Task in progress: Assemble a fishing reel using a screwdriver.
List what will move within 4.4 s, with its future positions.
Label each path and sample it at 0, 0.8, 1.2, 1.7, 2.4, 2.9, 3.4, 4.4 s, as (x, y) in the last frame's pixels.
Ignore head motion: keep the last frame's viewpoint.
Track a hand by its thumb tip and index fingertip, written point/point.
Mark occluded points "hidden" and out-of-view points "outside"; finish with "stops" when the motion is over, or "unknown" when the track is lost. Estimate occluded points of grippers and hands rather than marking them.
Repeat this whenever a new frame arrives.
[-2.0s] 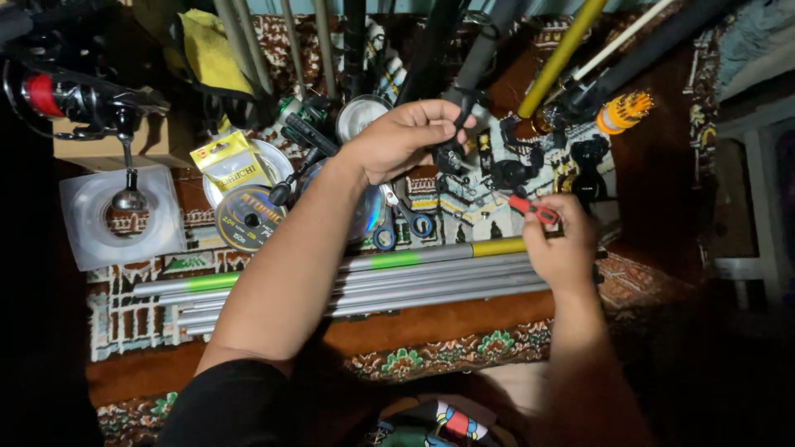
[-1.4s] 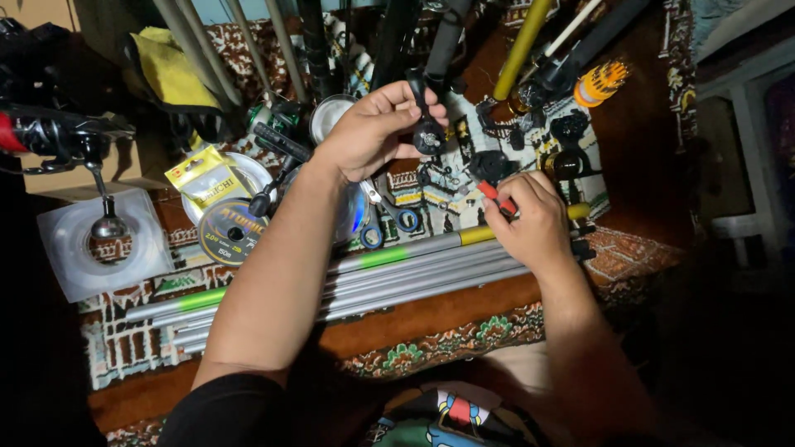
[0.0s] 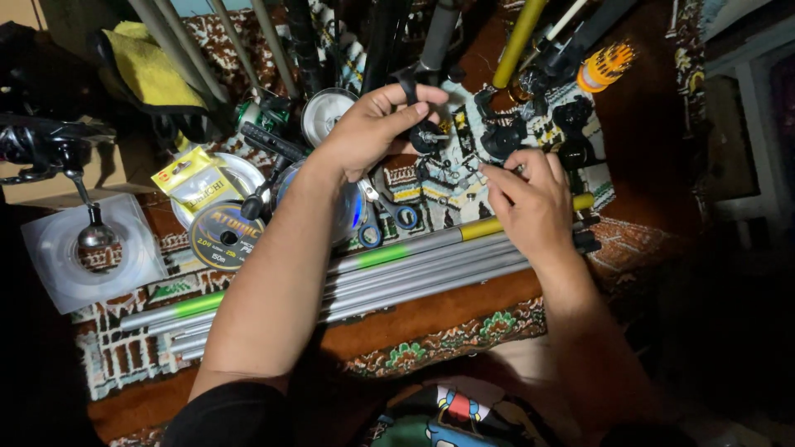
red-handled screwdriver: hidden (496, 152) (483, 166) (468, 166) (465, 167) hidden hidden hidden
left hand: (424, 110)/(441, 98) (421, 112)/(434, 95) (423, 112)/(436, 97) (422, 113)/(434, 99) (421, 112)/(437, 100) (424, 112)/(438, 101) (423, 107)/(437, 97) (412, 88)/(436, 98)
right hand: (497, 184)/(485, 168) (471, 130)/(470, 125) (460, 145)/(462, 147) (437, 146)/(447, 146) (438, 146)/(440, 146) (437, 149)/(433, 149) (440, 159)/(436, 148) (449, 170)/(440, 153)

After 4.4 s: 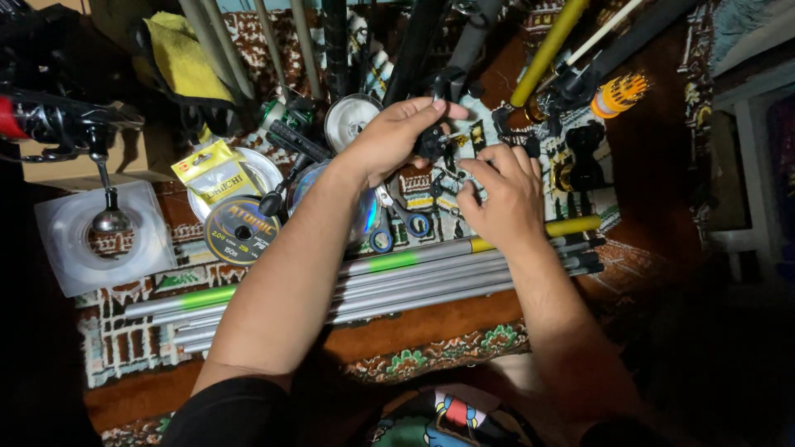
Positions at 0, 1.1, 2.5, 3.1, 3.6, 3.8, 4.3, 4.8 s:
black fishing reel body: (434, 143) (431, 143) (442, 159) stops
red-handled screwdriver: hidden (513, 183) (507, 193) (504, 186) (494, 189) (494, 190) (507, 189) (509, 193)
left hand: (442, 100)/(463, 111) (444, 102)/(465, 116) (455, 120)/(457, 145) (455, 125)/(464, 141) stops
right hand: (469, 181)/(461, 165) (489, 161)/(481, 157) (485, 171)/(488, 167) (479, 168)/(497, 161) (467, 172)/(483, 159) (464, 173)/(478, 161) (490, 168)/(492, 163) (490, 166)/(483, 164)

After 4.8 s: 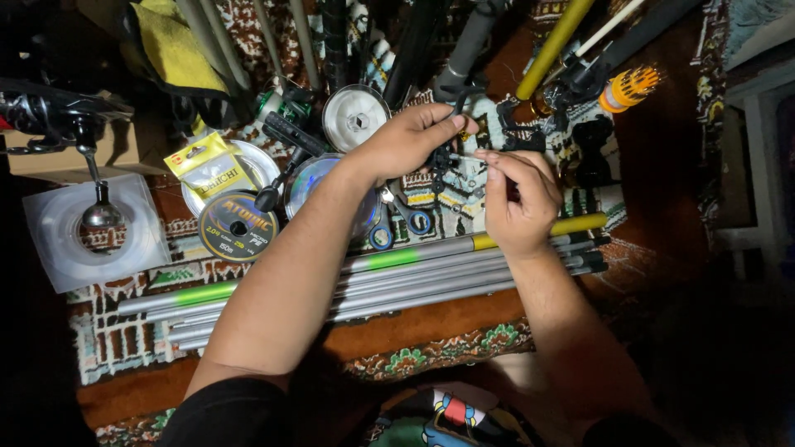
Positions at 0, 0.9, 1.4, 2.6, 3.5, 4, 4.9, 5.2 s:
red-handled screwdriver: (512, 189) (497, 187) (490, 189) hidden (499, 188) stops
left hand: (457, 116)/(467, 132) (460, 119)/(471, 131) (465, 125)/(472, 140) (454, 145)/(475, 141) (452, 154)/(474, 139) stops
right hand: (493, 161)/(486, 159) (469, 165)/(467, 157) (461, 171)/(458, 163) (456, 172)/(463, 160) (458, 176)/(462, 157) (465, 171)/(468, 164) (458, 169)/(462, 162) (460, 168)/(460, 162)

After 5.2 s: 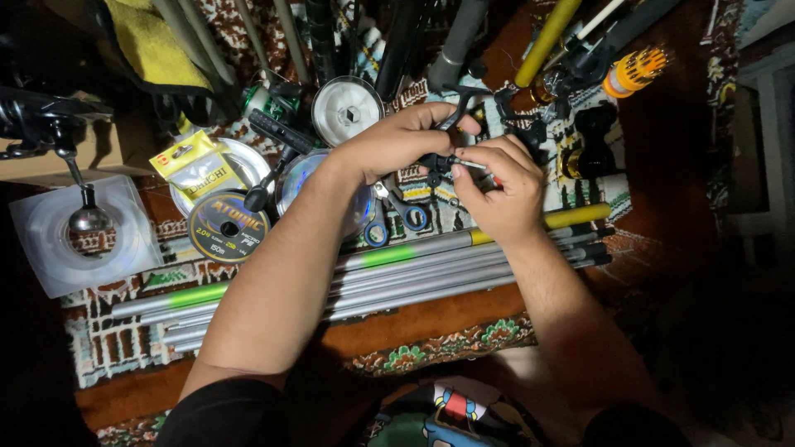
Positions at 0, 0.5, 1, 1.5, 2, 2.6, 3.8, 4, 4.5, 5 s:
black fishing reel body: (439, 161) (442, 157) (439, 154) (440, 155) (440, 155) (442, 146) (453, 141) (457, 141) (461, 137) (465, 137)
left hand: (445, 148)/(470, 130) (447, 142)/(477, 127) (446, 140)/(478, 126) (448, 141)/(476, 127) (445, 141)/(471, 130) (445, 132)/(468, 120) (464, 131)/(462, 118) (464, 132)/(464, 116) (465, 123)/(457, 111) (474, 129)/(465, 113)
right hand: (455, 160)/(455, 154) (447, 170)/(466, 138) (443, 170)/(462, 143) (445, 169)/(459, 141) (444, 167)/(457, 146) (451, 162)/(469, 152) (460, 155)/(469, 160) (465, 157)/(470, 165) (466, 155)/(474, 154) (467, 154)/(477, 160)

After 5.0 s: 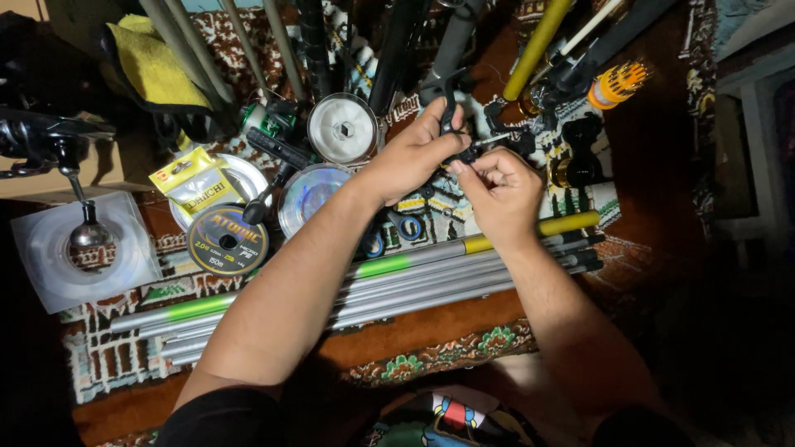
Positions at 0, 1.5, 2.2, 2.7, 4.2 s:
left hand: (467, 141)/(457, 127) (463, 145)/(455, 133) (460, 161)/(459, 145) (463, 176)/(465, 147) (457, 174)/(462, 147)
right hand: (462, 165)/(471, 170) (472, 169)/(483, 147) (483, 157)/(478, 150) (481, 157)/(476, 153) (472, 175)/(472, 151)

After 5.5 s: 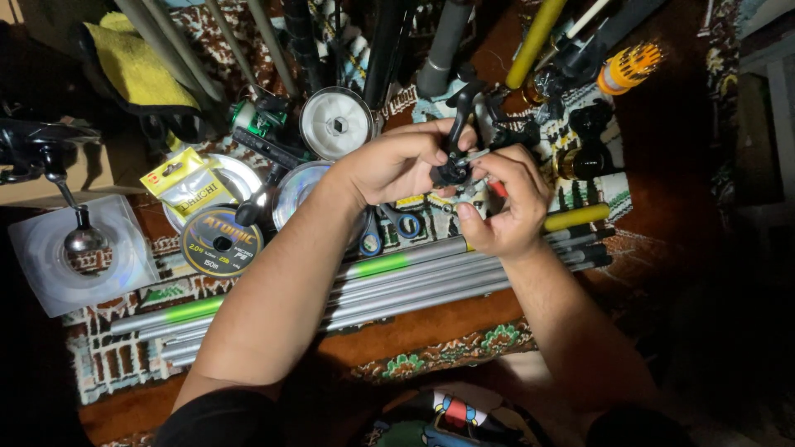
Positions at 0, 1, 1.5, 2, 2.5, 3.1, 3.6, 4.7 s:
black fishing reel body: (451, 168) (450, 170) (450, 170) (449, 168) (443, 152) (433, 130) (432, 135) (432, 136)
red-handled screwdriver: (496, 187) (496, 188) (496, 187) (496, 188) (512, 185) (500, 194) stops
left hand: (439, 165)/(464, 145) (440, 166)/(461, 145) (441, 167)/(460, 147) (440, 170)/(462, 147) (434, 136)/(453, 129) (420, 84)/(436, 112) (420, 87)/(432, 116) (425, 123)/(434, 112)
right hand: (456, 204)/(470, 157) (457, 191)/(468, 158) (456, 192)/(466, 158) (456, 188)/(467, 155) (496, 176)/(491, 147) (511, 201)/(501, 182) (491, 220)/(480, 214) (502, 219)/(490, 212)

